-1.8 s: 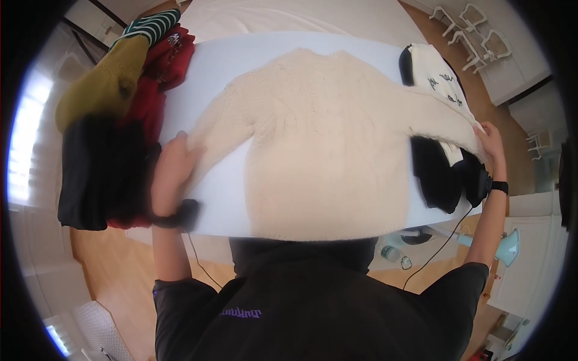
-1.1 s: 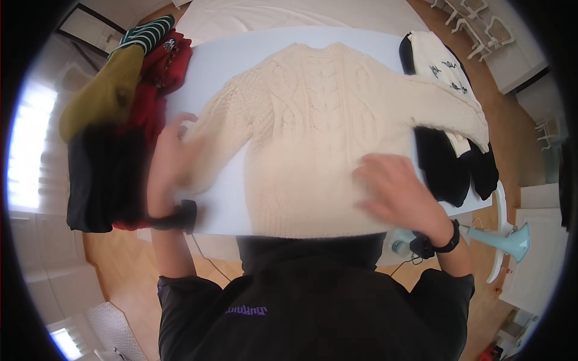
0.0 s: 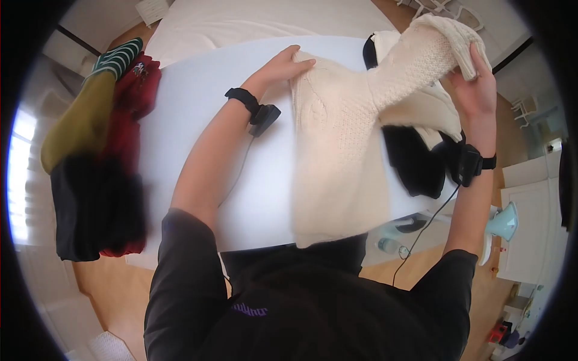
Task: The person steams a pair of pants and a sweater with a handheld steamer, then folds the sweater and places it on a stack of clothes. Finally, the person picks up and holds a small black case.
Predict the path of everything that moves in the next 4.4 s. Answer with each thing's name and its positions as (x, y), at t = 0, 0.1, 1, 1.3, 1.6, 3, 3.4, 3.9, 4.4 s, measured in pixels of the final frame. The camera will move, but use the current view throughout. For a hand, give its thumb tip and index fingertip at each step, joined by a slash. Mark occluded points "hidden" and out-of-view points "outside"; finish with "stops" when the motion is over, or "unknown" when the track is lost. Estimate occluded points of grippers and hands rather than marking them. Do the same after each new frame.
cream cable-knit sweater: (341, 135) (346, 135) (353, 138) (358, 137) (356, 136) (351, 140) (302, 139) (245, 143) (249, 121)
left hand: (315, 63)/(300, 49) (320, 64)/(304, 49) (330, 105)/(319, 71) (340, 179)/(351, 138) (315, 182)/(326, 146) (344, 111)/(332, 74) (277, 120)/(265, 76) (240, 124)/(246, 86) (301, 148)/(305, 111)
right hand: (473, 47)/(458, 35) (488, 61)/(473, 48) (464, 113)/(464, 106) (460, 122)/(464, 110) (476, 108)/(471, 107) (345, 242)/(351, 196) (327, 239)/(306, 205) (255, 258)/(234, 223) (384, 119)/(390, 97)

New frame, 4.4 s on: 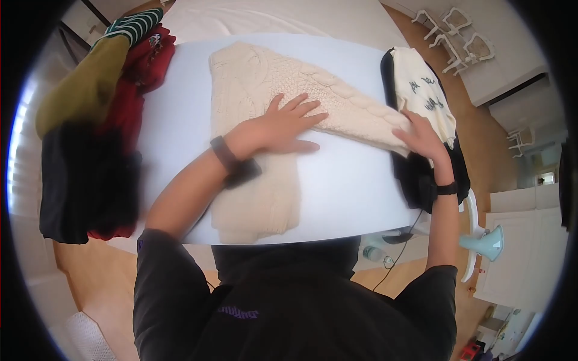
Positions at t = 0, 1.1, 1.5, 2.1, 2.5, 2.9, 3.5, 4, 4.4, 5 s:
cream cable-knit sweater: (264, 113) (264, 141) (263, 136) (253, 140) (261, 138) (270, 141) (259, 136) (265, 136) (258, 133) (264, 132)
left hand: (315, 148)/(322, 113) (308, 117)/(315, 105) (304, 87)/(305, 95) (267, 67)/(265, 70) (286, 91)/(273, 68) (286, 95)/(278, 68) (287, 88)/(289, 69) (289, 117)/(300, 93) (248, 100)/(250, 72) (245, 53)/(235, 59)
right hand: (395, 133)/(403, 112) (403, 125)/(399, 119) (413, 70)/(416, 49) (247, 229)/(231, 217) (365, 207)/(348, 198) (321, 235)/(306, 224) (359, 206)/(371, 187) (422, 145)/(423, 134) (354, 183)/(355, 156) (256, 248)/(251, 213)

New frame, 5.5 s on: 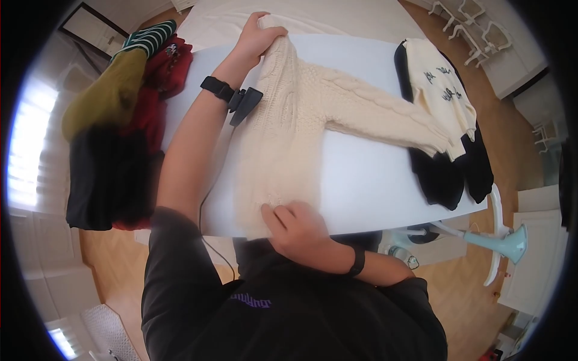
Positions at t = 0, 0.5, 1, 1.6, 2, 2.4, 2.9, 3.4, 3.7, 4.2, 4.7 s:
cream cable-knit sweater: (285, 128) (331, 128) (283, 135) (280, 142) (280, 150) (268, 144) (265, 92) (265, 94) (269, 133) (286, 137) (277, 127)
left hand: (285, 30)/(268, 16) (358, 23)/(339, 4) (238, 71)/(230, 54) (263, 241)/(278, 209) (255, 242)/(274, 227) (251, 205)/(245, 182) (223, 58)/(223, 61) (227, 60)/(226, 65) (245, 214)/(254, 192) (287, 203)/(290, 175) (337, 144)/(341, 115)
right hand: (276, 234)/(266, 210) (326, 232)/(329, 207) (281, 241)/(258, 220) (321, 237)/(296, 216) (321, 235)/(299, 227) (319, 197)/(308, 171) (258, 52)/(276, 47) (273, 82)/(284, 64) (334, 188)/(304, 153) (398, 120)/(400, 103) (426, 101)/(416, 88)

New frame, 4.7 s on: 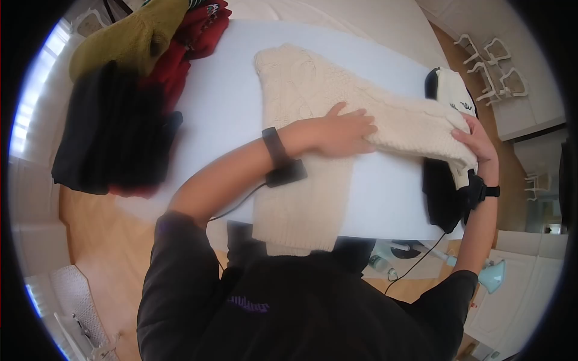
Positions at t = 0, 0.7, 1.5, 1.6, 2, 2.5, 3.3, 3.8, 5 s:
cream cable-knit sweater: (307, 117) (324, 145) (308, 154) (307, 154) (308, 154) (312, 147) (309, 153) (315, 154) (321, 146)
left hand: (365, 150)/(373, 122) (356, 97)/(355, 99) (321, 107)/(302, 75) (315, 101)/(299, 69) (287, 59)/(256, 54) (294, 44)/(301, 43) (267, 54)/(261, 46) (301, 86)/(297, 68) (314, 109)/(317, 93)
right hand: (452, 132)/(444, 118) (298, 200)/(276, 176) (305, 266)/(283, 252) (309, 272)/(285, 251) (319, 275)/(300, 229) (318, 238)/(306, 232) (335, 242)/(326, 211) (342, 230)/(336, 208) (438, 109)/(445, 113)

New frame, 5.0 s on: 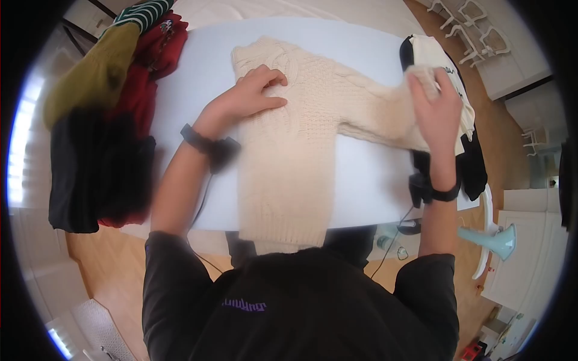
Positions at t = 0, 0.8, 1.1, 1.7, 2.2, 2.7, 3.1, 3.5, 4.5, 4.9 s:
cream cable-knit sweater: (294, 140) (305, 141) (288, 114) (299, 133) (331, 132) (322, 137) (316, 135) (319, 135) (322, 129) (318, 108)
left hand: (282, 103)/(283, 86) (384, 120)/(379, 102) (393, 127)/(377, 110) (124, 74)/(131, 60) (180, 93)/(173, 82) (248, 165)/(246, 124) (199, 147)/(182, 132) (168, 91)/(154, 83) (237, 192)/(245, 180) (235, 105)/(229, 111)
right hand: (412, 78)/(421, 80) (421, 124)/(426, 106) (412, 127)/(418, 108) (455, 118)/(457, 118) (477, 117)/(487, 108) (344, 232)/(330, 209) (398, 195)/(402, 176) (407, 159)/(417, 132) (420, 170)/(416, 162) (394, 104)/(393, 102)

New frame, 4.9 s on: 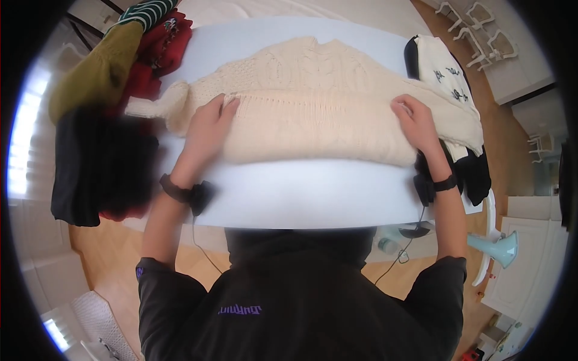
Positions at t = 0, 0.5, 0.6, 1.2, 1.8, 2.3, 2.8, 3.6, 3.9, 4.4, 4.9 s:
cream cable-knit sweater: (318, 106) (316, 77) (312, 77) (309, 81) (332, 78) (333, 77) (327, 74) (319, 75) (295, 72) (290, 66) (291, 62)
left hand: (236, 102)/(230, 108) (245, 37)/(237, 40) (246, 40)/(237, 43) (176, 131)/(176, 133) (267, 17)/(253, 19) (333, 89)/(331, 59) (292, 95)/(288, 65) (263, 67)/(240, 55) (269, 62)/(248, 49) (264, 64)/(249, 55) (235, 49)/(249, 48)
right hand: (396, 104)/(396, 102) (371, 52)/(381, 45) (366, 55)/(373, 50) (456, 133)/(468, 127) (468, 139)/(474, 130) (507, 128)/(502, 121) (305, 4)/(310, 4) (381, 63)/(381, 68) (309, 57)/(315, 43) (249, 68)/(254, 60) (242, 106)/(247, 70)

